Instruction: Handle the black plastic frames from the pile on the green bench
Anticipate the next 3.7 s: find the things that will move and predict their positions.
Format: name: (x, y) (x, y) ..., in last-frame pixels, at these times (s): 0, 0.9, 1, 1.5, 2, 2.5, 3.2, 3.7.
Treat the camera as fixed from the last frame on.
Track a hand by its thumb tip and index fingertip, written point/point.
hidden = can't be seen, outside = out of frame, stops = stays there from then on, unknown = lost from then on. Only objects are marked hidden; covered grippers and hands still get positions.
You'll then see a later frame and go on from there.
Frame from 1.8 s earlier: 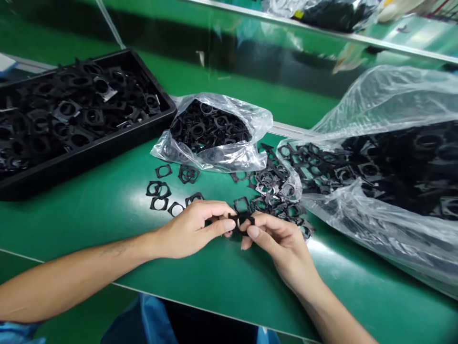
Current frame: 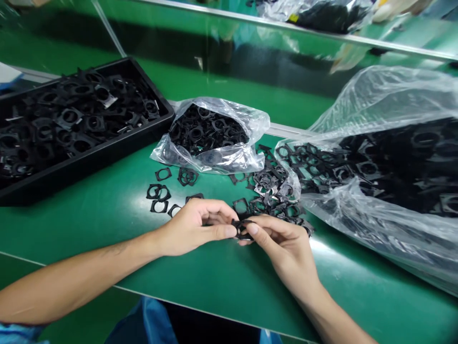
black plastic frame: (242, 229) (241, 223) (243, 225) (235, 221) (242, 221) (244, 225) stops
left hand: (241, 233)/(239, 227) (236, 223)/(235, 219) (237, 226)/(237, 215) (237, 223)/(236, 214) (237, 219)/(237, 219) (239, 225)/(236, 231) (238, 226)/(231, 233) (243, 225)/(236, 230)
right hand: (243, 224)/(241, 228) (242, 226)/(238, 221) (243, 226)/(238, 221) (242, 228)/(241, 226) (246, 224)/(237, 225) (247, 223)/(246, 239) (247, 226)/(237, 233) (250, 224)/(243, 242)

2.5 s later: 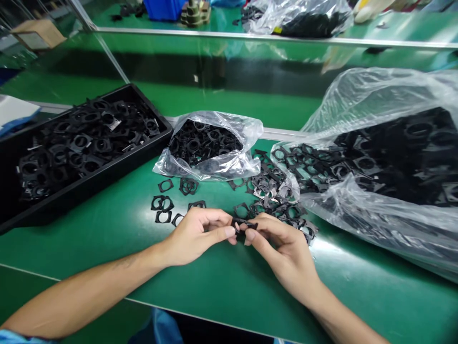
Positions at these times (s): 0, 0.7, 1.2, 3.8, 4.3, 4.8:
black plastic frame: (243, 228) (241, 227) (244, 229) hidden hidden (251, 237)
right hand: (244, 226)/(245, 243) (243, 229)/(236, 237) (245, 227)/(242, 245) unknown

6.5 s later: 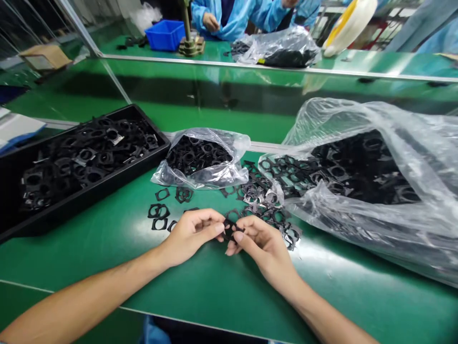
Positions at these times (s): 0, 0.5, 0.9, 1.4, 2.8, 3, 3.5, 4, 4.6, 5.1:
left hand: (230, 223)/(227, 227) (226, 221)/(228, 229) (227, 229)/(225, 235) (226, 228)/(226, 225) (228, 226)/(224, 231) (229, 230)/(225, 230) (227, 239)/(229, 238) (226, 242)/(229, 242) (224, 239)/(228, 242) (226, 243)/(230, 244)
right hand: (233, 229)/(235, 229) (231, 230)/(232, 230) (230, 233)/(229, 233) (233, 232)/(230, 233) (229, 232)/(232, 235) (229, 231)/(234, 237) (243, 232)/(231, 229) stops

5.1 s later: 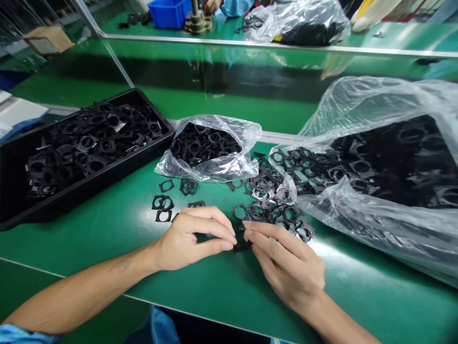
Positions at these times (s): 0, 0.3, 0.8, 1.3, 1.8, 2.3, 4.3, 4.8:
left hand: (233, 243)/(238, 245) (232, 243)/(236, 245) (232, 240)/(238, 238) (237, 229)/(234, 227) (237, 223)/(235, 226) (238, 226)/(236, 230) unknown
right hand: (255, 234)/(243, 236) (255, 236)/(243, 238) (253, 231)/(242, 233) (238, 232)/(238, 226) (241, 229)/(241, 230) (242, 231)/(240, 231) unknown

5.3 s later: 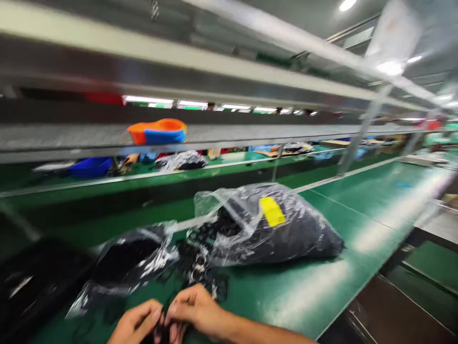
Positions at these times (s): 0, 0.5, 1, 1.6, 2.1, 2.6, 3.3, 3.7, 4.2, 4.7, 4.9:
black plastic frame: (162, 328) (161, 292) (159, 292) (61, 251) hidden hidden hidden hidden hidden hidden hidden
thin black plastic frame: (117, 311) (117, 311) (117, 311) (117, 311) (117, 311) (117, 311) (117, 311) (151, 299) (140, 302) (145, 293) (155, 298)
left hand: (169, 297)/(169, 316) (147, 299)/(158, 293) (150, 298)/(158, 288) (56, 258)/(62, 252) (95, 333)/(115, 315) unknown
right hand: (160, 293)/(161, 314) (162, 278)/(162, 303) (162, 290)/(155, 294) (153, 289)/(156, 296) (155, 294)/(155, 306) (163, 297)/(160, 286) (159, 282)/(161, 292) (155, 290)/(154, 289) (155, 283)/(156, 289) (162, 273)/(170, 277) (162, 274)/(170, 281)

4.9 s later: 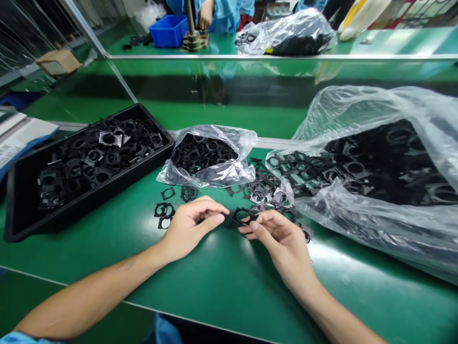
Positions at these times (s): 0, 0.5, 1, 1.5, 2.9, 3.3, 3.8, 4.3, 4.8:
black plastic frame: (243, 216) (240, 226) (238, 226) (237, 225) (238, 231) (238, 232) (243, 238) (238, 233) (237, 233)
thin black plastic frame: (228, 220) (232, 223) (233, 224) (233, 224) (234, 231) (234, 232) (238, 239) (235, 233) (234, 232)
left hand: (227, 215)/(228, 214) (228, 222)/(227, 221) (226, 220)/(226, 219) (225, 220)/(225, 219) (227, 228)/(228, 232) (229, 229)/(228, 227) (225, 230)/(240, 233) (230, 232)/(234, 231) (230, 230)/(229, 229)
right hand: (249, 216)/(254, 224) (239, 228)/(245, 233) (239, 231)/(244, 234) (239, 231)/(243, 235) (244, 234)/(238, 240) (243, 236)/(237, 240) (242, 230)/(250, 247) (247, 234)/(238, 232) (244, 236)/(237, 235)

